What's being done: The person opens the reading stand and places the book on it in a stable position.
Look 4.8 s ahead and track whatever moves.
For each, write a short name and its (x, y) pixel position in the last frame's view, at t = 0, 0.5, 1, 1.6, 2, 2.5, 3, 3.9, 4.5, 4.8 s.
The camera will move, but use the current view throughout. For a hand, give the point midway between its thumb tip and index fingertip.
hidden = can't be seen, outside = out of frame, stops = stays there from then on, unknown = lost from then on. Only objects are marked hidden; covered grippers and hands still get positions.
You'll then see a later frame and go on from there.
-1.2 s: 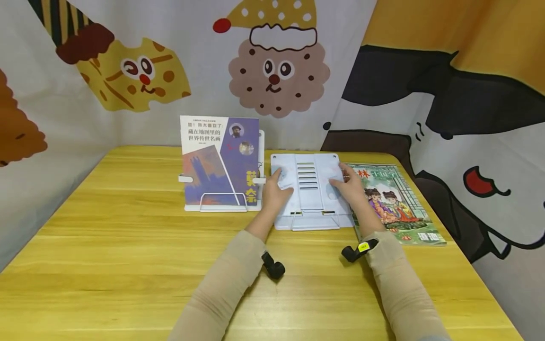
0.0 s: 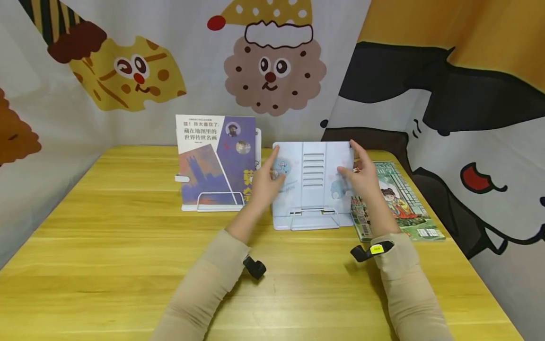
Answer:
light blue folding reading stand: (313, 186) (313, 186) (313, 189) (324, 195) (329, 196) (327, 197) (326, 198) (324, 198) (316, 200) (312, 202)
left hand: (282, 160) (285, 159) (295, 173) (328, 187) (343, 195) (334, 202) (294, 219) (287, 221) stops
right hand: (347, 153) (346, 150) (339, 147) (338, 142) (336, 145) (336, 148) (332, 147) (329, 147) (307, 151) (295, 154)

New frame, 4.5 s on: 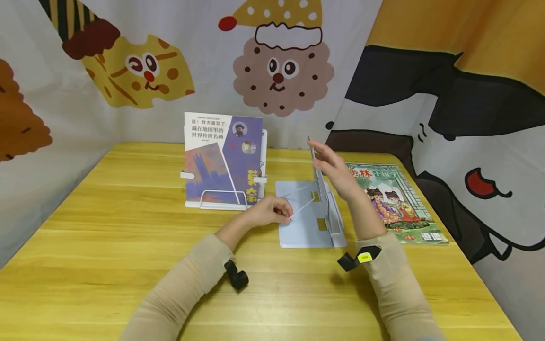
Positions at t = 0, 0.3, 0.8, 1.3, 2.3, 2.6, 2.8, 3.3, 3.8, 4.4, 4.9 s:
light blue folding reading stand: (321, 201) (317, 202) (316, 200) (316, 200) (319, 201) (317, 200) (316, 199) (313, 193) (311, 182) (308, 173) (309, 172)
left hand: (292, 221) (292, 221) (292, 221) (303, 199) (301, 186) (294, 178) (293, 173) (289, 156) (290, 146) (288, 138) (289, 138)
right hand: (313, 151) (302, 155) (300, 152) (301, 144) (327, 148) (337, 152) (343, 155) (351, 159) (350, 154) (346, 144) (346, 143)

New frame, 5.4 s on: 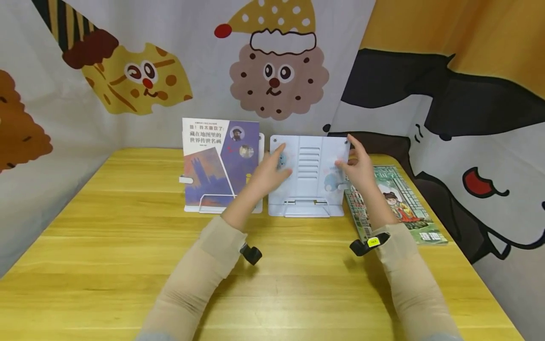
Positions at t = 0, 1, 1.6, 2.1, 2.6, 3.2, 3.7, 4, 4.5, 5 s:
green illustrated magazine: (393, 203) (393, 203) (389, 204) (390, 204) (393, 209) (399, 206) (402, 194) (395, 182) (374, 149) (340, 106)
left hand: (289, 154) (349, 204) (365, 214) (373, 216) (368, 218) (373, 219) (371, 211) (355, 199) (323, 160) (291, 115)
right hand: (345, 147) (420, 191) (420, 204) (419, 206) unknown

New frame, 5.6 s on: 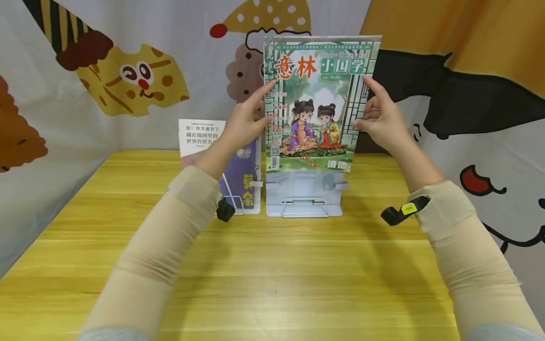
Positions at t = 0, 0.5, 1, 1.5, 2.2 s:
green illustrated magazine: (317, 106) (314, 119) (313, 127) (311, 142) (308, 154)
left hand: (276, 98) (277, 109) (276, 118) (276, 133) (275, 143)
right hand: (360, 100) (356, 110) (354, 120) (350, 135) (346, 145)

